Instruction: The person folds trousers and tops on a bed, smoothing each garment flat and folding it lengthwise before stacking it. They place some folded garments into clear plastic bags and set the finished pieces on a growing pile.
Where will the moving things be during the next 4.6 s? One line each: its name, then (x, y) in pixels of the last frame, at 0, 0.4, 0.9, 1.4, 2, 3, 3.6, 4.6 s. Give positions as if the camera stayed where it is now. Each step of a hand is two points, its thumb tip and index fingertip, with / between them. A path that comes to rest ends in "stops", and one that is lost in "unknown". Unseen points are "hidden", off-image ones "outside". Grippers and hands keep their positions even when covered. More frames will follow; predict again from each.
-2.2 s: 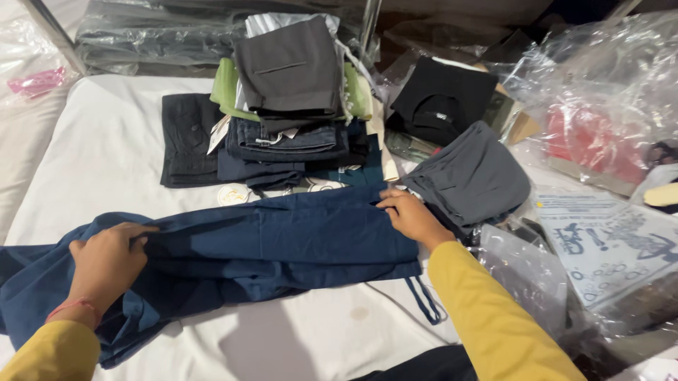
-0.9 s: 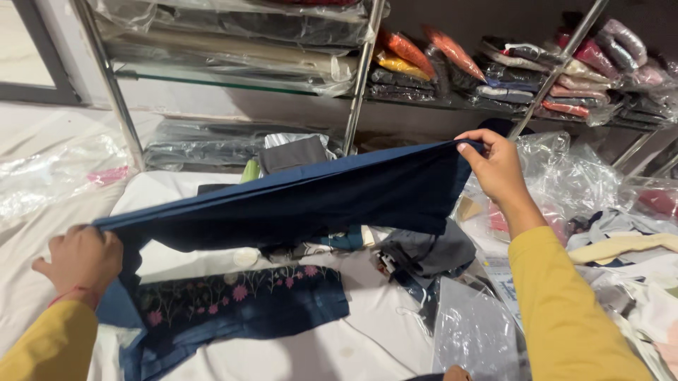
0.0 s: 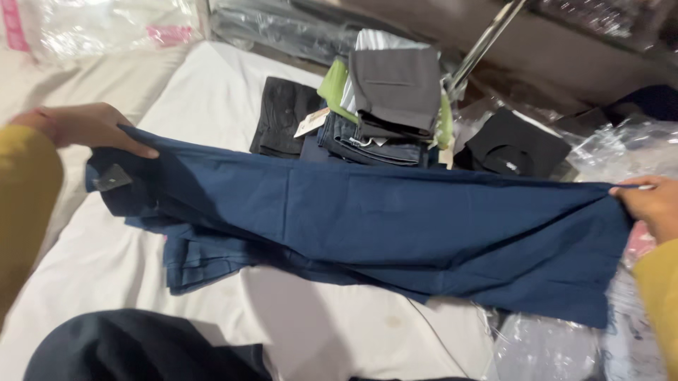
navy trousers with silver cuffs: (355, 228) (342, 228) (354, 231) (348, 225) (349, 231) (352, 231) (319, 253) (314, 258)
left hand: (154, 155)/(138, 146) (168, 142)/(124, 117) (160, 173)/(155, 174) (154, 106)/(141, 107) (139, 220)/(99, 238) (142, 194)/(141, 198) (51, 236)/(11, 237) (136, 193)/(144, 178)
right hand: (601, 181)/(609, 178) (541, 210)/(572, 200) (390, 282)/(392, 269) (400, 279)/(398, 271) (405, 300)/(407, 292) (418, 280)/(420, 288) (404, 311)/(418, 331) (383, 211)/(382, 209)

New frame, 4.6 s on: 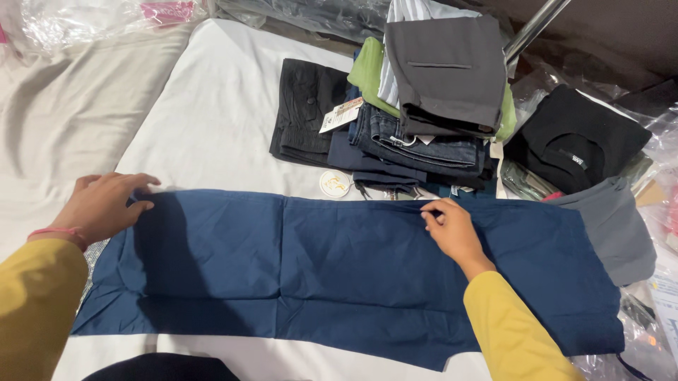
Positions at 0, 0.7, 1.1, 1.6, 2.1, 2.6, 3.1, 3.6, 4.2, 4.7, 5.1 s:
navy trousers with silver cuffs: (350, 270) (356, 268) (359, 277) (357, 269) (358, 260) (357, 247) (395, 311) (465, 268) (465, 270) (440, 357) (431, 304)
left hand: (150, 204)/(158, 185) (107, 271)/(65, 262) (87, 273)/(83, 283) (67, 246)/(56, 238) (51, 246)/(78, 240) (112, 249)/(54, 256) (159, 199)/(184, 187) (339, 262)/(319, 237) (313, 245)/(297, 241) (392, 302)/(373, 241) (426, 352)/(434, 299)
right hand: (424, 214)/(423, 210) (459, 301)/(474, 318) (498, 328)/(493, 343) (585, 315)/(577, 328) (629, 309)/(621, 310) (526, 257)/(541, 239) (317, 282)/(317, 251) (438, 255)/(442, 243) (427, 253)/(431, 232) (350, 290)/(337, 291) (459, 282)/(455, 277)

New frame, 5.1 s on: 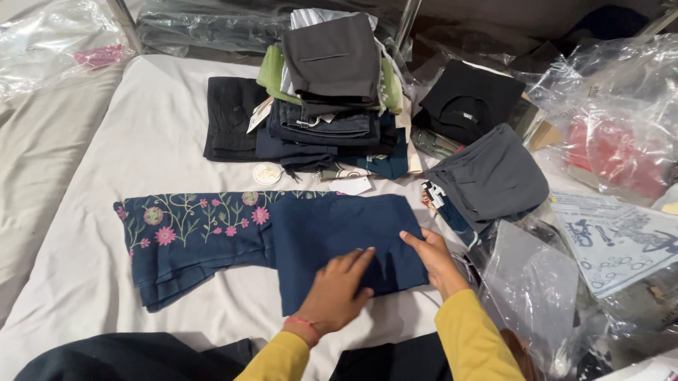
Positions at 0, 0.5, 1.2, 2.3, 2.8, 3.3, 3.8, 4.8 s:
navy trousers with silver cuffs: (350, 243) (393, 240) (340, 281) (209, 247) stops
navy scarf with pink embroidered flowers: (201, 238) (201, 238) (201, 238) (204, 153) (235, 231) (172, 237) (179, 243) (340, 262)
left hand: (368, 295)/(367, 249) (323, 252)/(328, 240) (270, 264)/(259, 259) (81, 175)/(99, 155) (136, 241)/(97, 229) (86, 182)/(143, 206) (140, 232)/(90, 235) (295, 231)/(277, 218)
right hand: (397, 236)/(397, 235) (437, 217)/(441, 209) (316, 258)/(321, 252) (326, 163)/(311, 148) (334, 215)/(347, 220) (139, 218)/(164, 184) (228, 234)/(254, 225) (342, 289)/(352, 285)

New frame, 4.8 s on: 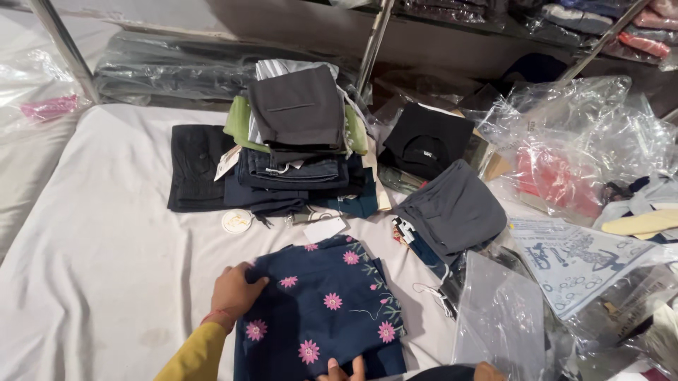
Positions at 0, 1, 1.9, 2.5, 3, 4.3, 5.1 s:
navy scarf with pink embroidered flowers: (318, 307) (322, 353) stops
navy top with silver trim: hidden hidden hidden (316, 158) (292, 157) (208, 303) (241, 287)
stack of folded clothes topped by gray trousers: (299, 119) (299, 114) (288, 116) (283, 94) (286, 82) (290, 107) (290, 107)
left hand: (270, 279)/(249, 266) (313, 167)/(317, 111) (305, 177)/(314, 125) (294, 137)/(297, 85) (294, 125)/(302, 70) (30, 275)/(70, 298) (121, 323)/(100, 331)
right hand: (322, 335)/(331, 329) (344, 194)/(343, 189) (320, 187)/(320, 186) (302, 151)/(306, 155) (307, 139)/(307, 143) (351, 237)/(338, 258) (210, 314)/(230, 272)

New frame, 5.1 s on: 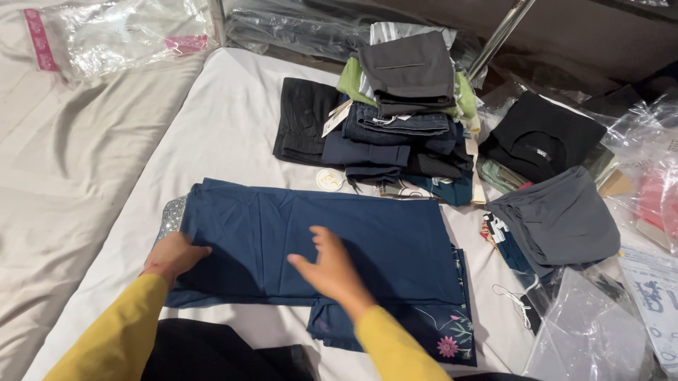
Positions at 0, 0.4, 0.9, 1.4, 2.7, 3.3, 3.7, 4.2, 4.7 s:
navy scarf with pink embroidered flowers: (418, 333) (418, 333) (418, 333) (418, 333) (418, 333) (418, 333) (418, 333) (445, 366) hidden
navy top with silver trim: (312, 243) (314, 247) (317, 249) (323, 246) (352, 241) (304, 254) (300, 253) (329, 256) (305, 250)
left hand: (214, 248)/(197, 249) (219, 208)/(223, 209) (211, 226)/(198, 223) (294, 188)/(310, 182) (240, 177)/(285, 205) (255, 237)/(251, 242) (257, 243)/(227, 226) (363, 290)/(364, 260) (348, 251)/(363, 280)
right hand: (293, 261)/(314, 228) (266, 223)/(281, 205) (227, 280)/(246, 233) (416, 199)/(408, 192) (303, 223)/(315, 200) (454, 249)/(461, 262) (461, 267)/(461, 277) (471, 329)/(469, 314) (593, 326)/(570, 253)

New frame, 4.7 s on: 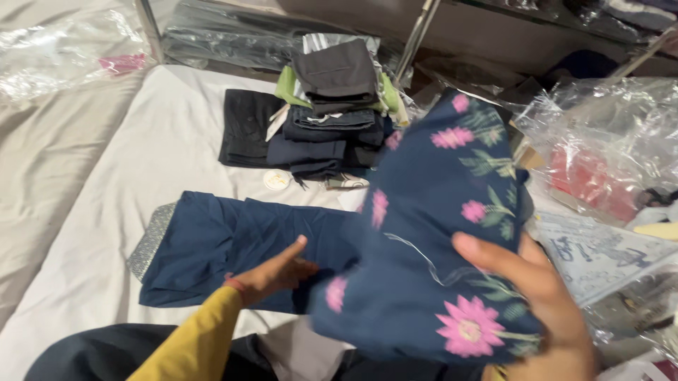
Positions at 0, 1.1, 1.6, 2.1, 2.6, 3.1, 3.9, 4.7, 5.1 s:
navy scarf with pink embroidered flowers: (434, 243) (229, 245) (262, 228) (262, 228) (262, 228) (222, 200) hidden (148, 137) (190, 132)
navy top with silver trim: (260, 246) (260, 246) (377, 259) (335, 226) (295, 257) (293, 264) (299, 252) (243, 189) (198, 180)
clear plastic bag with pink strip: (69, 53) (69, 53) (69, 53) (69, 53) (69, 53) (69, 53) (69, 53) (69, 53) (35, 42)
left hand: (300, 240)/(319, 268) (167, 268)/(143, 249) (327, 281)/(327, 244) (361, 295)/(359, 273) (295, 308)/(292, 302) (243, 274)/(228, 300) (260, 278)/(233, 283) (156, 170)/(155, 163) (88, 105)/(60, 77)
right hand: (470, 247)/(459, 200) (324, 266)/(337, 251) (448, 253)/(444, 251) (298, 220)/(310, 200) (274, 236)/(272, 210) (267, 228)/(283, 207) (363, 242)/(360, 245) (259, 229)/(268, 206) (243, 224)/(246, 194)

